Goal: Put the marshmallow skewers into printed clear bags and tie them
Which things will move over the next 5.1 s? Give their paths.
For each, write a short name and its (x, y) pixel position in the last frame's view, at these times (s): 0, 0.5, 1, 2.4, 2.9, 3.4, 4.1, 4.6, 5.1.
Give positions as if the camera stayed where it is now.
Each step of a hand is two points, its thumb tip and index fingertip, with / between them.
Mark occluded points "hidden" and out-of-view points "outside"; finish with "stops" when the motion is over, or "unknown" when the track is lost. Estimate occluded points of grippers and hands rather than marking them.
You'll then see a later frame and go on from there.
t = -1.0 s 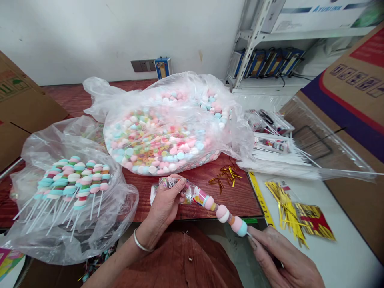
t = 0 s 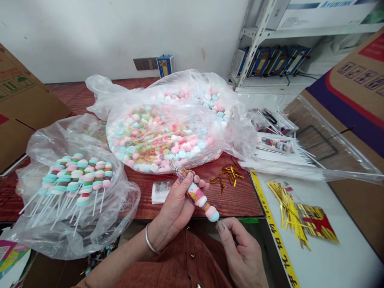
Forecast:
marshmallow skewer with blue tip and orange jelly: (199, 197) (196, 195) (198, 189) (195, 187) (196, 185) (196, 174) (175, 166) (174, 161) (176, 157)
printed clear candy bag: (187, 181) (185, 181) (187, 172) (178, 170) (182, 166) (180, 155) (156, 144) (156, 141) (162, 143)
left hand: (194, 173)/(193, 176) (191, 172)/(192, 178) (186, 169)/(196, 174) (180, 164)/(190, 168) (193, 171)/(204, 173) (180, 170)/(175, 166) (168, 139)/(167, 139) (157, 130)/(164, 139) (162, 134)/(171, 140)
right hand: (220, 226)/(218, 238) (214, 223)/(209, 224) (213, 206)/(209, 223) (211, 209)/(207, 218) (209, 207)/(205, 207) (210, 194)/(209, 196) (197, 189)/(193, 182) (190, 185)/(183, 194) (189, 181)/(186, 178)

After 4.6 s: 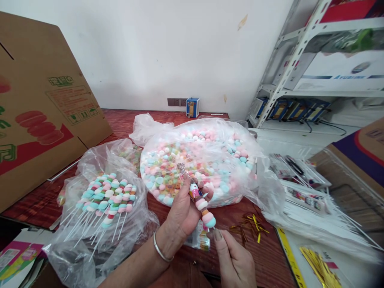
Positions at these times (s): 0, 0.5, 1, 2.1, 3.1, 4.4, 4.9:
marshmallow skewer with blue tip and orange jelly: (201, 203) (203, 200) (202, 201) (210, 196) (212, 199) (213, 204) (212, 203)
printed clear candy bag: (188, 182) (192, 183) (194, 183) (200, 185) (204, 181) (205, 190) (205, 192)
left hand: (190, 172)/(195, 180) (193, 174)/(200, 182) (197, 177)/(201, 182) (211, 186)/(211, 188) (218, 193)/(221, 202) (207, 183)/(218, 189) (213, 186)/(219, 187)
right hand: (216, 234)/(205, 242) (215, 229)/(211, 224) (217, 233)/(211, 221) (220, 222)/(214, 231) (224, 224)/(216, 218) (228, 235)/(222, 242) (231, 228)/(222, 237)

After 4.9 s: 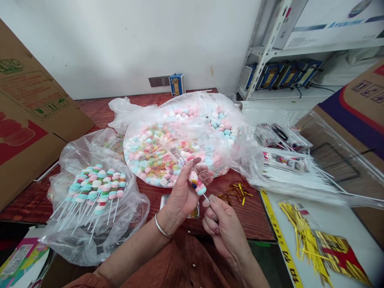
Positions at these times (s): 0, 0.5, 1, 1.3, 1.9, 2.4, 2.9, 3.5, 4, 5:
marshmallow skewer with blue tip and orange jelly: (193, 177) (197, 177) (195, 176) (194, 174) (195, 175) (201, 176) (204, 172) (201, 191) (194, 200) (199, 193)
printed clear candy bag: (186, 168) (190, 168) (187, 163) (189, 163) (191, 168) (199, 172) (203, 169) (201, 193) (194, 203) (197, 195)
left hand: (193, 161)/(201, 161) (198, 160)/(199, 166) (195, 160)/(198, 163) (196, 159)/(197, 164) (192, 156)/(196, 158) (200, 160)/(204, 167) (216, 181)/(222, 186) (211, 208)/(217, 204) (205, 223)/(214, 219) (193, 203)/(194, 204)
right hand: (211, 196)/(205, 205) (208, 199)/(205, 206) (206, 198)/(201, 208) (206, 201)/(200, 204) (211, 194)/(203, 206) (209, 196)/(205, 208) (211, 195)/(205, 192) (211, 207)/(210, 217) (204, 220)/(202, 228) (240, 195)/(237, 193)

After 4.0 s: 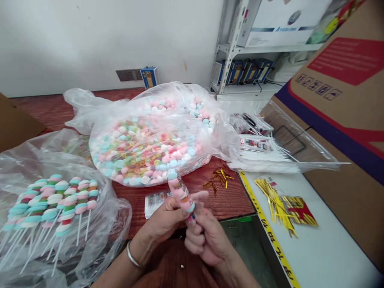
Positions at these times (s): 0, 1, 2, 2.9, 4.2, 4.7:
marshmallow skewer with blue tip and orange jelly: (181, 192) (185, 185) (206, 186) (202, 177) (207, 233) (121, 231)
printed clear candy bag: (181, 194) (184, 187) (205, 187) (201, 178) (207, 231) (121, 236)
gold twist tie: hidden hidden (194, 195) (190, 189) hidden (117, 263)
left hand: (194, 212)/(202, 206) (180, 196)/(181, 197) (188, 194)/(196, 190) (188, 190)/(194, 189) (186, 211)/(212, 211) (104, 248)/(118, 228)
right hand: (192, 209)/(192, 218) (223, 180)/(220, 179) (199, 198)/(197, 206) (192, 191)/(195, 194) (203, 214)/(204, 218) (150, 252)/(137, 253)

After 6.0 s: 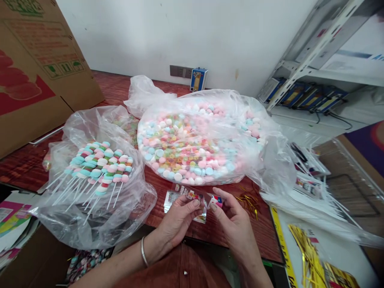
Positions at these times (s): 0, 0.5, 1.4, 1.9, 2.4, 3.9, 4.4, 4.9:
printed clear candy bag: (200, 197) (182, 195) (180, 189) (176, 192) (171, 187) (167, 191) (184, 194) (190, 198)
marshmallow skewer with pink tip and green and red jelly: (106, 179) (106, 179) (106, 179) (106, 179) (105, 182) (150, 171) (190, 200) (231, 231)
left hand: (198, 201)/(196, 197) (186, 193)/(179, 197) (179, 183)/(176, 189) (177, 187)/(176, 188) (175, 179)/(174, 184) (172, 184)/(172, 188) (185, 188)/(180, 192) (194, 192)/(187, 197)
right hand: (212, 203)/(211, 191) (198, 200)/(199, 211) (212, 193)/(202, 204) (189, 200)/(186, 194) (106, 190)/(114, 184) (167, 194)/(169, 203) unknown

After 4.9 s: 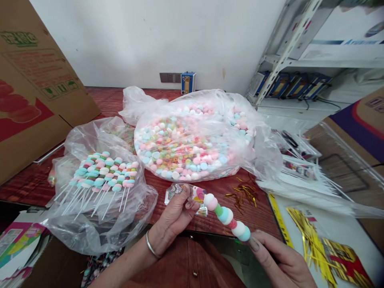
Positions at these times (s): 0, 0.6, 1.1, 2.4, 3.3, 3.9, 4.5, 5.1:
printed clear candy bag: (188, 193) (194, 195) (195, 194) (196, 194) (192, 183) (193, 181) (193, 175) (196, 170)
marshmallow skewer with pink tip and green and red jelly: (227, 217) (230, 217) (238, 217) (231, 219) (210, 206) (207, 197) (206, 193) (209, 191)
left hand: (191, 186)/(186, 193) (198, 189)/(191, 195) (198, 189)/(194, 194) (201, 190)/(195, 194) (202, 180)/(201, 184) (200, 178)/(205, 184) (198, 177)/(204, 180) (200, 172)/(210, 177)
right hand: (249, 242)/(242, 251) (253, 247)/(247, 235) (261, 247)/(255, 237) (255, 241)/(248, 258) (225, 236)/(220, 236) (218, 221)/(217, 235) (217, 214)/(212, 226) (217, 214)/(209, 223)

